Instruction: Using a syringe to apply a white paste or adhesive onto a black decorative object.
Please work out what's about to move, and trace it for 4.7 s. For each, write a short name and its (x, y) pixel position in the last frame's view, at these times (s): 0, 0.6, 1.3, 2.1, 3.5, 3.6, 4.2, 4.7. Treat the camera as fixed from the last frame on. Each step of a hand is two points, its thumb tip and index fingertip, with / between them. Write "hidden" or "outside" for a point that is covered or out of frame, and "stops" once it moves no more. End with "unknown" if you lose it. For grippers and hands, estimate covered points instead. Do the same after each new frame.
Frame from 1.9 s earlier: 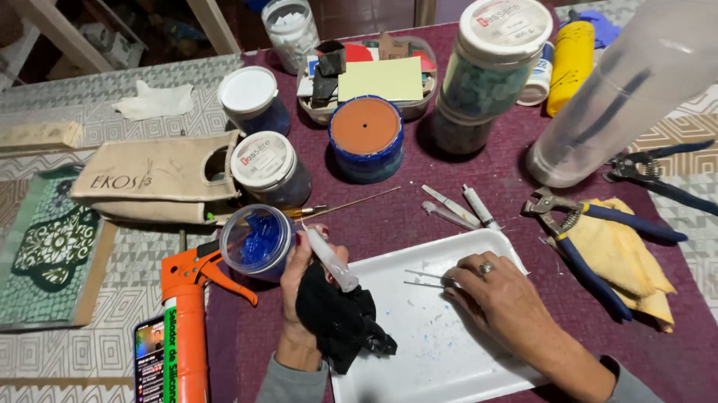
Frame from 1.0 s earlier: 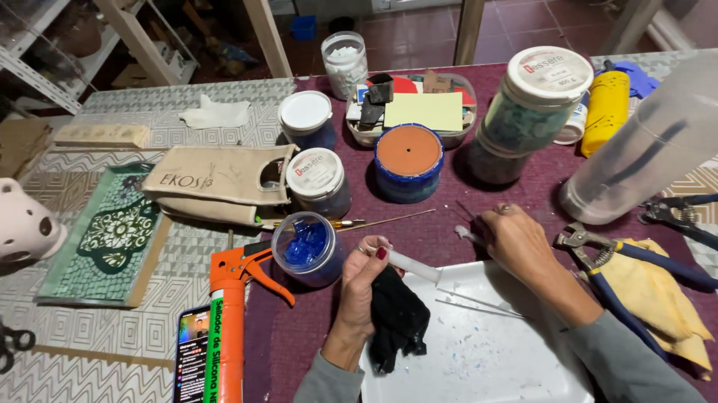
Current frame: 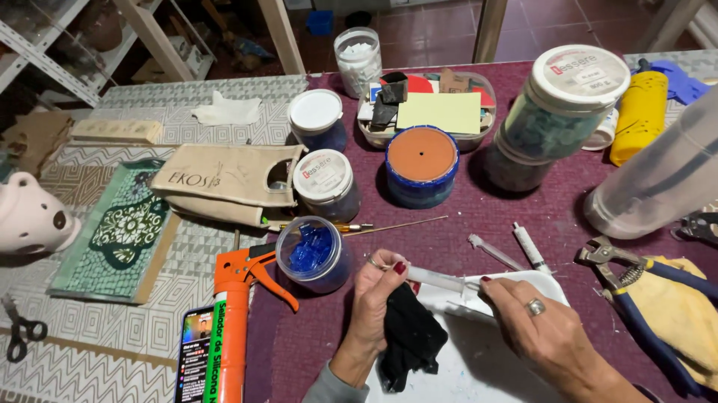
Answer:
translucent syringe barrel: (432, 278) (432, 292) (431, 302) (432, 290) stops
black cloth: (412, 336) (420, 344) (411, 351) (414, 342) (410, 341) (410, 343) (410, 340) (411, 346)
flat white scraping tool: (473, 287) (465, 305) (467, 318) (470, 302) (466, 303) (466, 306) (471, 300) (460, 309)
left hand: (403, 270)/(400, 265) (421, 284)/(430, 288) (423, 301)/(426, 295) (405, 275)/(433, 283) (403, 274)/(425, 277) (406, 277)/(429, 280) (402, 277)/(426, 276) (403, 272)/(428, 284)
right hand: (497, 301)/(489, 278) (480, 317)/(470, 295) (476, 321)/(453, 337) (495, 306)/(488, 295) (495, 311)/(484, 294) (488, 323)/(481, 300) (494, 316)/(473, 301) (491, 320)/(473, 312)

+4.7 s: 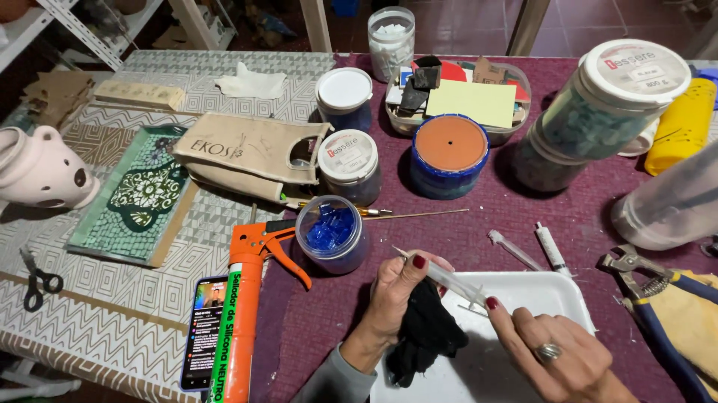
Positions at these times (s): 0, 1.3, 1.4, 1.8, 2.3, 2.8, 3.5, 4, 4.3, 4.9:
flat white scraping tool: (481, 300) (478, 295) (480, 294) (490, 296) (488, 299) (484, 306) (488, 311) (493, 306) (486, 297) (494, 309)
left hand: (423, 259)/(447, 273) (416, 256)/(439, 265) (421, 254)/(444, 265) (424, 255)/(447, 272) (437, 273)/(451, 275) (439, 278)/(451, 276) (427, 269)/(443, 275) (440, 282)/(451, 277) (429, 273)/(443, 270) (430, 275)/(450, 279)
right hand: (509, 314)/(492, 304) (514, 305)/(494, 288) (512, 300)/(495, 288) (507, 294)/(503, 280) (501, 308)/(494, 311) (495, 310)/(477, 338) (499, 318)/(503, 306) (511, 313)/(508, 342) (507, 306)/(486, 328) (504, 322)/(497, 329)

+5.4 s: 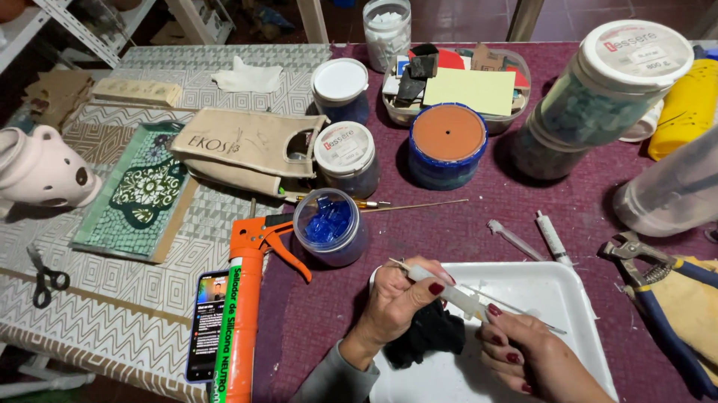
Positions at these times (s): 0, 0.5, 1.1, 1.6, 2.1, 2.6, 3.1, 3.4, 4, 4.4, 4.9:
translucent syringe barrel: (445, 290) (435, 275) (444, 290) (443, 291) (439, 281) (443, 285) (447, 300) (447, 299) (380, 260) (383, 257) (415, 269)
black cloth: (430, 335) (421, 333) (435, 341) (434, 339) (428, 338) (433, 342) (432, 348) (427, 345) (397, 317) (388, 315) (407, 329)
flat white scraping tool: (481, 312) (482, 301) (489, 324) (482, 316) (479, 305) (485, 314) (485, 322) (483, 322) (456, 327) (509, 258) (503, 246)
left hand: (439, 287)/(451, 283) (418, 262)/(436, 269) (433, 281)/(448, 284) (435, 285)/(449, 286) (424, 271)/(441, 278) (434, 278)/(449, 284) (442, 293)/(453, 296) (438, 292)/(452, 296) (372, 253)/(392, 261) (360, 248)/(383, 246) (395, 260)/(415, 255)
right hand: (493, 314)/(507, 345) (500, 308)/(501, 285) (497, 327)/(491, 341) (495, 314)/(502, 350) (495, 312)/(491, 290) (484, 310)/(500, 305) (498, 321)/(507, 359) (500, 330)/(505, 367) (477, 349)/(487, 383) (540, 287)/(540, 299) (535, 253)/(536, 237)

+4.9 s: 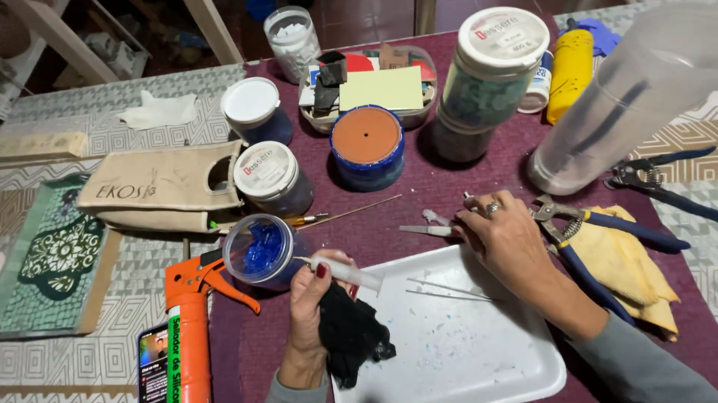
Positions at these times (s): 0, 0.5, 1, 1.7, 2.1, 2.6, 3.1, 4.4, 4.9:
translucent syringe barrel: (349, 273) (356, 275) (356, 268) (388, 284) (394, 287) (406, 300) (401, 302) (397, 298) (375, 290)
black cloth: (351, 334) (354, 333) (363, 331) (381, 342) (384, 344) (389, 350) (382, 351) (382, 354) (370, 347)
metal tweezers: (451, 291) (435, 287) (441, 281) (427, 293) (424, 294) (436, 307) (433, 315) (431, 313) (427, 314)
left hand: (327, 270)/(347, 260) (339, 270)/(353, 261) (340, 265)/(351, 257) (357, 274)/(391, 276) (371, 282)/(393, 279) (384, 296)/(404, 291) (376, 291)/(400, 294) (378, 292)/(399, 291) (360, 286)/(378, 283)
right hand: (459, 231)/(457, 216) (453, 299)/(443, 283) (481, 298)/(453, 270) (455, 315)/(440, 284) (453, 310)/(438, 285) (459, 316)/(444, 297) (454, 318)/(454, 316) stops

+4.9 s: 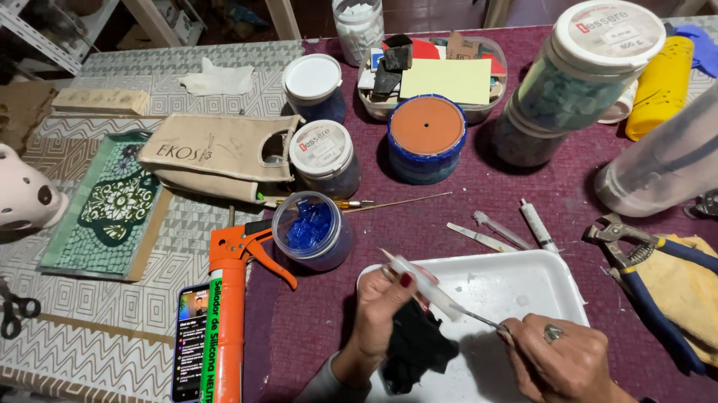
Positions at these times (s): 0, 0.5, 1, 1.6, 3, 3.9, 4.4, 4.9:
translucent syringe barrel: (429, 288) (452, 294) (449, 293) (445, 290) (457, 296) (456, 303) (454, 304) (450, 306)
black cloth: (417, 345) (434, 352) (433, 351) (424, 347) (432, 350) (429, 348) stops
metal tweezers: (490, 324) (491, 313) (486, 312) (498, 297) (494, 303) (494, 318) (492, 321) (491, 323)
left hand: (414, 280)/(432, 281) (437, 292)/(455, 287) (437, 295)/(453, 285) (416, 287)/(444, 279) (433, 292)/(458, 291) (425, 284)/(457, 295) (421, 283)/(451, 303) (416, 282)/(450, 298)
right hand: (509, 333)/(509, 332) (502, 328)/(498, 307) (495, 325)/(480, 297) (520, 308)/(518, 287) (504, 310)/(493, 278) (500, 323)/(491, 324) (497, 327)/(489, 330) (496, 328)/(486, 328)

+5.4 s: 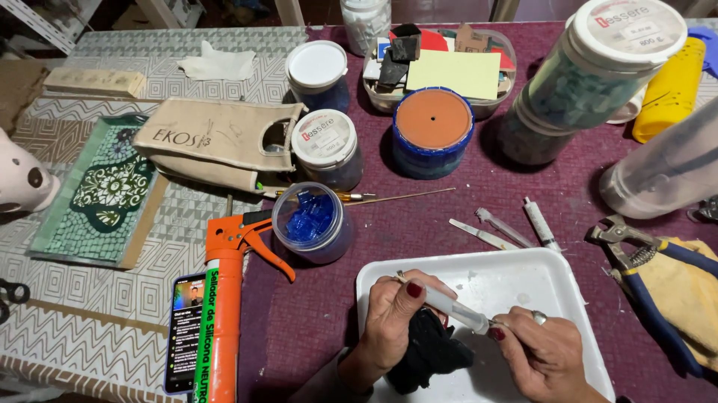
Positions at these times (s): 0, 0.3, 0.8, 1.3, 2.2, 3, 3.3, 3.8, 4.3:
translucent syringe barrel: (453, 307) (450, 306) (448, 299) (445, 292) (457, 300) (447, 295) (445, 295) (437, 291) (430, 288)
black cloth: (430, 351) (429, 350) (427, 346) (428, 345) (433, 349) (429, 343) (426, 342) (423, 341) (418, 337)
left hand: (418, 282)/(451, 298) (414, 282)/(448, 298) (408, 280)/(448, 289) (411, 273)/(448, 283) (418, 274)/(458, 292) (408, 269)/(448, 287) (402, 268)/(444, 285) (396, 265)/(438, 282) (386, 259)/(428, 279)
right hand: (497, 331)/(487, 331) (498, 331)/(490, 334) (499, 329)/(487, 313) (496, 322)/(492, 308) (504, 328)/(495, 326) (498, 331)/(491, 336) stops

